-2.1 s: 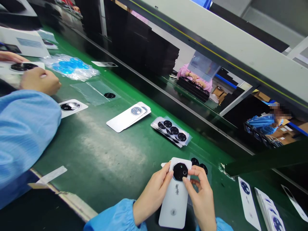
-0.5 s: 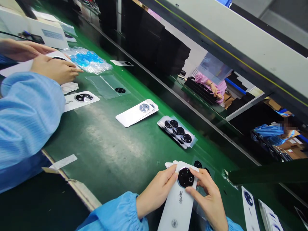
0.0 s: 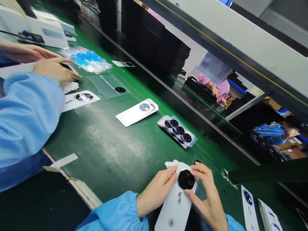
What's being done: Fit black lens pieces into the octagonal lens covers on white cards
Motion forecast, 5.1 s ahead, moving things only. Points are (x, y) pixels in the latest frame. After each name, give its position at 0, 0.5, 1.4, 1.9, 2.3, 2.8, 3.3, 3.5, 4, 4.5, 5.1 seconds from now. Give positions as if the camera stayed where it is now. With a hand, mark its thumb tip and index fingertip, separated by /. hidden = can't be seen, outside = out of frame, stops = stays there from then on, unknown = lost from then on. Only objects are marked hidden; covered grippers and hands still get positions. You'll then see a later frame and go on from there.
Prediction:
white phone back card with black octagonal lens cover: (179, 199) (178, 200) (176, 199) (176, 199) (177, 199) (177, 200) (176, 201) (175, 201) (172, 200) stops
left hand: (183, 173)/(184, 180) (183, 173)/(184, 181) (179, 172)/(178, 182) (179, 172)/(180, 181) (181, 173)/(183, 179) (181, 173)/(183, 180) (181, 174)/(183, 182) (180, 173)/(183, 181) (180, 175)/(181, 181) (179, 171)/(181, 174) (182, 174)/(184, 171)
right hand: (187, 188)/(190, 174) (187, 188)/(189, 174) (183, 186)/(185, 172) (185, 187)/(188, 172) (186, 187)/(188, 172) (185, 186)/(186, 171) (185, 185)/(185, 171) (183, 184)/(184, 172) (183, 184)/(183, 170) (182, 186)/(185, 170) (187, 185)/(188, 172)

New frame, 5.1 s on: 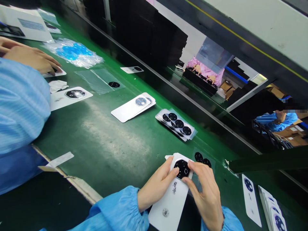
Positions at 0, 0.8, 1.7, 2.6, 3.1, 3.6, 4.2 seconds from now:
white phone back card with black octagonal lens cover: (172, 191) (173, 192) (174, 192) (173, 197) (176, 195) (181, 197) (194, 190)
left hand: (182, 167)/(184, 164) (190, 175)/(186, 167) (189, 176)/(184, 159) (187, 163)/(184, 168) (186, 161)/(182, 167) (191, 164)/(186, 168) (188, 162)/(186, 167)
right hand: (187, 177)/(188, 165) (194, 169)/(189, 173) (188, 172)/(189, 177) (194, 165)/(190, 179) (194, 164)/(189, 176) (192, 162)/(190, 171) (198, 179)/(194, 180)

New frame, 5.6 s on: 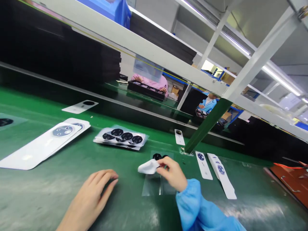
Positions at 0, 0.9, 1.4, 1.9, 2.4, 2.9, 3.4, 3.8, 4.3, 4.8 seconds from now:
white wiping cloth with black tweezers: (149, 167) (182, 151) (193, 158) stops
clear sheet of six black lens covers: (122, 136) (122, 136) (119, 138) (120, 137) (124, 137) (122, 133) (127, 163) (138, 192) (174, 209) (186, 197)
left hand: (116, 183)/(117, 179) (116, 164)/(118, 161) (134, 145)/(134, 142) (147, 141)/(146, 136) (143, 139)/(142, 136) (130, 125)/(132, 123) (124, 127)/(120, 129) (143, 148)/(137, 147) (155, 178)/(159, 175) (154, 170)/(160, 161)
right hand: (158, 169)/(154, 166) (180, 154)/(181, 150) (144, 136)/(144, 136) unknown

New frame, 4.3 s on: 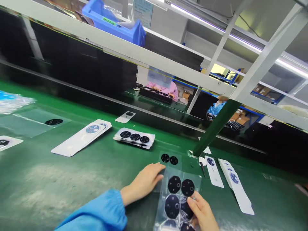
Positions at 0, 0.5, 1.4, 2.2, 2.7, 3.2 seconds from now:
clear sheet of six black lens covers: (179, 207) (192, 198) (178, 162) stops
left hand: (162, 175)/(167, 173) (162, 169)/(168, 161) (173, 145)/(172, 144) (175, 148)/(174, 146) stops
right hand: (187, 199)/(182, 194) (198, 193)/(196, 193) (182, 157)/(181, 158) unknown

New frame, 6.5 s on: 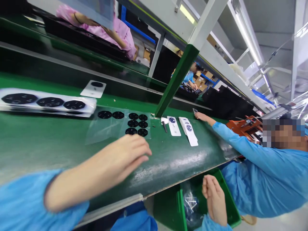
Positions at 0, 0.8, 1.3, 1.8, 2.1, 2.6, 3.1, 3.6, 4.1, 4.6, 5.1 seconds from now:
tiny black lens piece: hidden hidden hidden hidden hidden hidden (156, 143) (150, 147) (149, 145) (149, 148) (145, 149)
left hand: (149, 155)/(154, 157) (118, 192)/(124, 196) (122, 189)/(122, 195) (131, 182)/(131, 189) (150, 155)/(151, 150) (163, 125)/(162, 122) (154, 143)/(154, 145) (152, 148)/(148, 149) (150, 145)/(148, 150) (149, 150)/(146, 152) (147, 150)/(144, 153)
right hand: (207, 177)/(200, 182) (122, 189)/(126, 199) (122, 188)/(129, 195) (130, 182)/(134, 189) (159, 155)/(161, 161) (169, 133)/(168, 137) (156, 141)/(156, 147) (149, 145)/(149, 152) (151, 145)/(148, 155) (149, 148)/(149, 157) (145, 147)/(146, 157)

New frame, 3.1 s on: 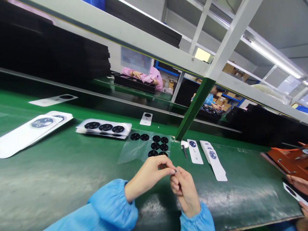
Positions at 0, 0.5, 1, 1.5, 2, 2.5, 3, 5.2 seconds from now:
tiny black lens piece: (176, 171) (169, 176) (169, 174) (168, 177) (164, 177) (165, 178) (163, 177) hidden
left hand: (174, 171)/(173, 173) (171, 177)/(167, 178) (170, 174)/(167, 179) (168, 179)/(165, 181) (166, 179)/(163, 182) (168, 181)/(162, 181) (166, 178)/(160, 182) unknown
right hand: (175, 168)/(175, 175) (168, 173)/(169, 181) (170, 174)/(167, 184) (168, 176)/(168, 188) (165, 175)/(165, 187) (164, 176)/(164, 186) (163, 177)/(162, 187) (212, 154)/(216, 152)

